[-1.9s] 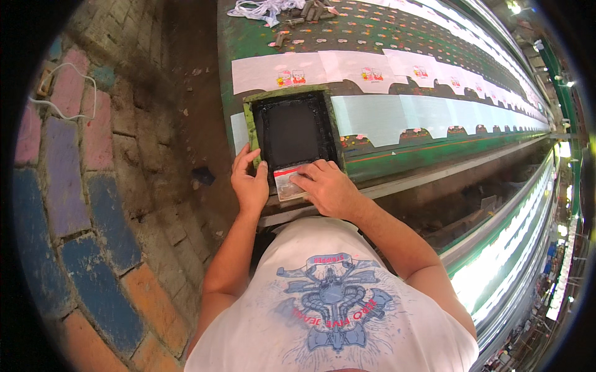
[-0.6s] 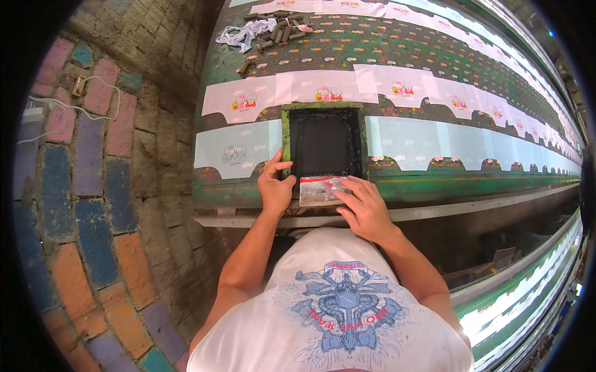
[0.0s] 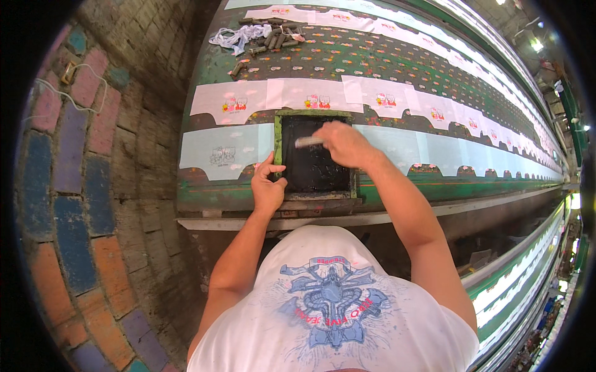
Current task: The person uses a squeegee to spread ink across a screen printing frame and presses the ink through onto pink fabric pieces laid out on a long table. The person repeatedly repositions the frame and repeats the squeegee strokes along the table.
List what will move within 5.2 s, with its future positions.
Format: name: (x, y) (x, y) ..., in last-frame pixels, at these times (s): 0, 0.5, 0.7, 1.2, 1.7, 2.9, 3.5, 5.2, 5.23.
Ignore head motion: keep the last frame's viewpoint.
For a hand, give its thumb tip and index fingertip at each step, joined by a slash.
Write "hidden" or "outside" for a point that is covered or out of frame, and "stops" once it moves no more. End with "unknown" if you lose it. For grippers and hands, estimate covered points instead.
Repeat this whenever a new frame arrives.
green screen printing frame: (317, 158) (314, 159) (315, 157) (314, 153) (380, 154) (393, 159) (390, 155) (435, 161) (436, 161)
metal squeegee with red stripe: (317, 139) (313, 164) (313, 188) (316, 195) (384, 192) (391, 130) (392, 188) (448, 188) (449, 186)
left hand: (282, 180)/(283, 170) (283, 183)/(284, 175) (284, 183)/(284, 175) (282, 182)/(283, 171) (349, 179)/(353, 169) (364, 171)/(363, 157) (362, 173)/(363, 156) (416, 180)/(419, 169) (417, 180)/(419, 169)
right hand: (328, 147)/(319, 141) (329, 174)/(311, 160) (325, 198)/(311, 183) (343, 202)/(348, 182) (408, 200)/(411, 184) (401, 137)/(389, 127) (396, 201)/(392, 186) (453, 192)/(448, 185) (454, 189)/(449, 182)

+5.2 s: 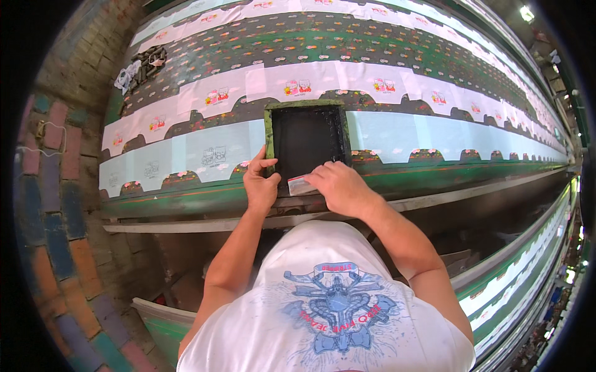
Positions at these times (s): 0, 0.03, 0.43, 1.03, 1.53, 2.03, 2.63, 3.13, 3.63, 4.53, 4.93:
green screen printing frame: (308, 147) (310, 146) (312, 147) (310, 143) (309, 143) (367, 135) (382, 142) (389, 142) (388, 141) (391, 136) (428, 136)
metal squeegee with red stripe: (310, 183) (312, 180) (310, 112) (308, 173) (312, 184) (371, 179) (399, 175) (393, 134) (391, 142) (392, 175) (430, 172)
left hand: (277, 175)/(277, 161) (278, 175)/(277, 160) (280, 169)/(276, 150) (275, 165)/(276, 148) (278, 174)/(279, 154) (335, 166)/(338, 154) (354, 166)/(357, 155) (359, 163)/(357, 144) (356, 161)/(357, 147) (355, 165)/(359, 150) (401, 162)/(407, 152)
right hand: (322, 189)/(311, 179) (324, 184)/(313, 175) (323, 118)/(307, 109) (320, 184)/(305, 169) (331, 192)/(337, 171) (400, 185)/(402, 170) (404, 192)/(402, 177) (403, 139)/(395, 135) (402, 151)/(390, 140) (419, 179)/(422, 165) (449, 180)/(451, 167)

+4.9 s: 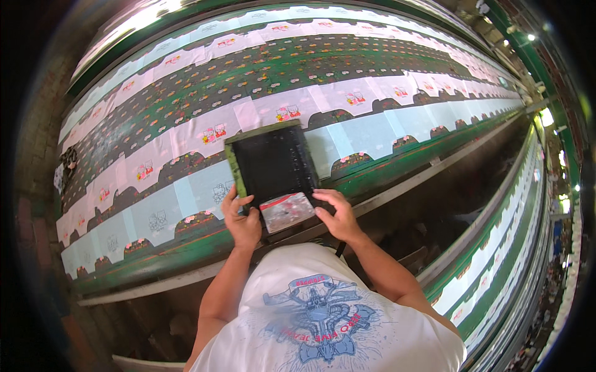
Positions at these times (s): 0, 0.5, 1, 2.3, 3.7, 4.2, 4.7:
green screen printing frame: (273, 172) (306, 163) (302, 162) (298, 162) (310, 159) (367, 140) (365, 145)
metal squeegee with red stripe: (287, 211) (320, 198) (316, 193) (306, 201) (321, 200) (378, 175) (387, 170)
left hand: (252, 210)/(251, 199) (282, 199)/(281, 190) (281, 199)/(280, 195) (265, 186)/(268, 178) (285, 196)/(285, 184) (346, 173)/(347, 165) (348, 172)/(347, 166)
right hand: (316, 211)/(315, 196) (342, 208)/(337, 194) (329, 195)/(321, 192) (312, 216)/(309, 201) (345, 193)/(345, 177) (401, 173)/(398, 161) (395, 180)/(390, 168)

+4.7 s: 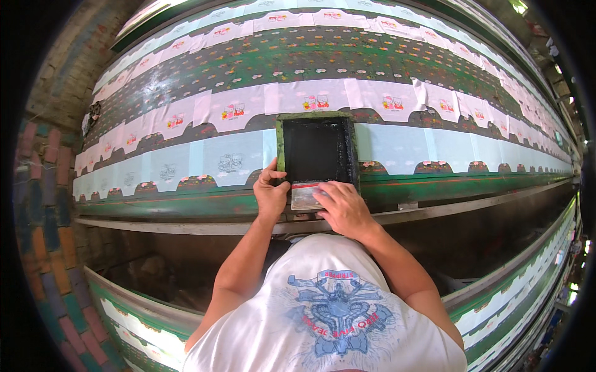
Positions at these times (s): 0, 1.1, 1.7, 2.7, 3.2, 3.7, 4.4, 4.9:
green screen printing frame: (318, 158) (318, 157) (318, 157) (396, 155) (392, 154) (396, 160) (394, 155) (419, 149)
metal squeegee with red stripe: (314, 195) (317, 177) (319, 196) (403, 190) (402, 178) (396, 132) (400, 188) (421, 191)
left hand: (286, 183)/(284, 177) (282, 180)/(287, 164) (287, 185)/(289, 167) (362, 180)/(365, 172) (366, 179)/(367, 175) (368, 183)/(369, 182) (368, 182)/(370, 180) (391, 178)/(396, 176)
right hand: (322, 211)/(318, 195) (330, 181)/(316, 173) (343, 202)/(347, 184) (418, 202)/(420, 188) (412, 179)/(404, 174) (409, 136)/(395, 129) (407, 196)/(400, 185) (441, 195)/(443, 182)

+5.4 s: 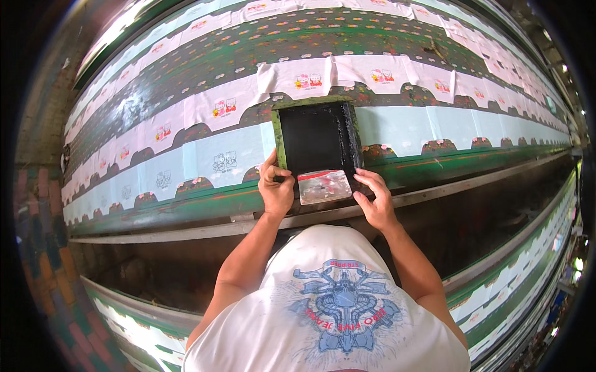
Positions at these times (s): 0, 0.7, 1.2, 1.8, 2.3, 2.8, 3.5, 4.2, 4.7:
green screen printing frame: (318, 146) (317, 146) (321, 149) (321, 150) (321, 146) (321, 143) (401, 136) stops
metal squeegee with red stripe: (324, 187) (320, 177) (351, 120) (314, 113) (321, 177) (326, 186) (405, 171) (404, 136) (401, 131)
left hand: (288, 176)/(287, 177) (287, 172)/(283, 154) (283, 168)/(288, 151) (283, 169)/(287, 151) (292, 175)/(290, 158) (292, 175)/(293, 161) (370, 162)/(372, 154) (376, 162)/(376, 157) (376, 164)/(378, 162)
right hand: (355, 193)/(356, 176) (329, 180)/(323, 170) (350, 130)/(357, 124) (329, 115)/(314, 109) (336, 182)/(318, 173) (350, 186)/(354, 167) (430, 177)/(431, 164) (417, 139)/(407, 134) (414, 135)/(401, 128)

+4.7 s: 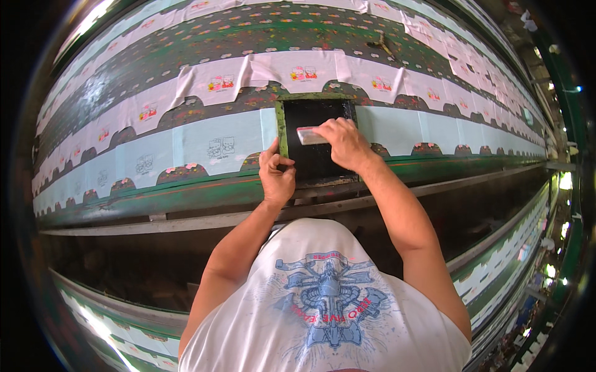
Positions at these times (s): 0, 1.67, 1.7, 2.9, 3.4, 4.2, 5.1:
green screen printing frame: (319, 143) (388, 140) (387, 139) (394, 137) (398, 133) (443, 140) (440, 140)
metal squeegee with red stripe: (318, 135) (405, 173) (404, 173) (398, 158) (396, 167) (450, 166) (444, 118)
left hand: (289, 169)/(290, 167) (363, 159)/(364, 157) (362, 159)/(363, 156) (366, 151)/(370, 135) (365, 155)/(370, 139) (418, 156)/(422, 149) (419, 148)/(419, 138)
right hand: (333, 140)/(317, 131) (412, 178)/(407, 173) (412, 177)/(406, 172) (408, 162)/(397, 154) (418, 173)/(420, 160) (456, 177)/(459, 167) (450, 123)/(444, 117)

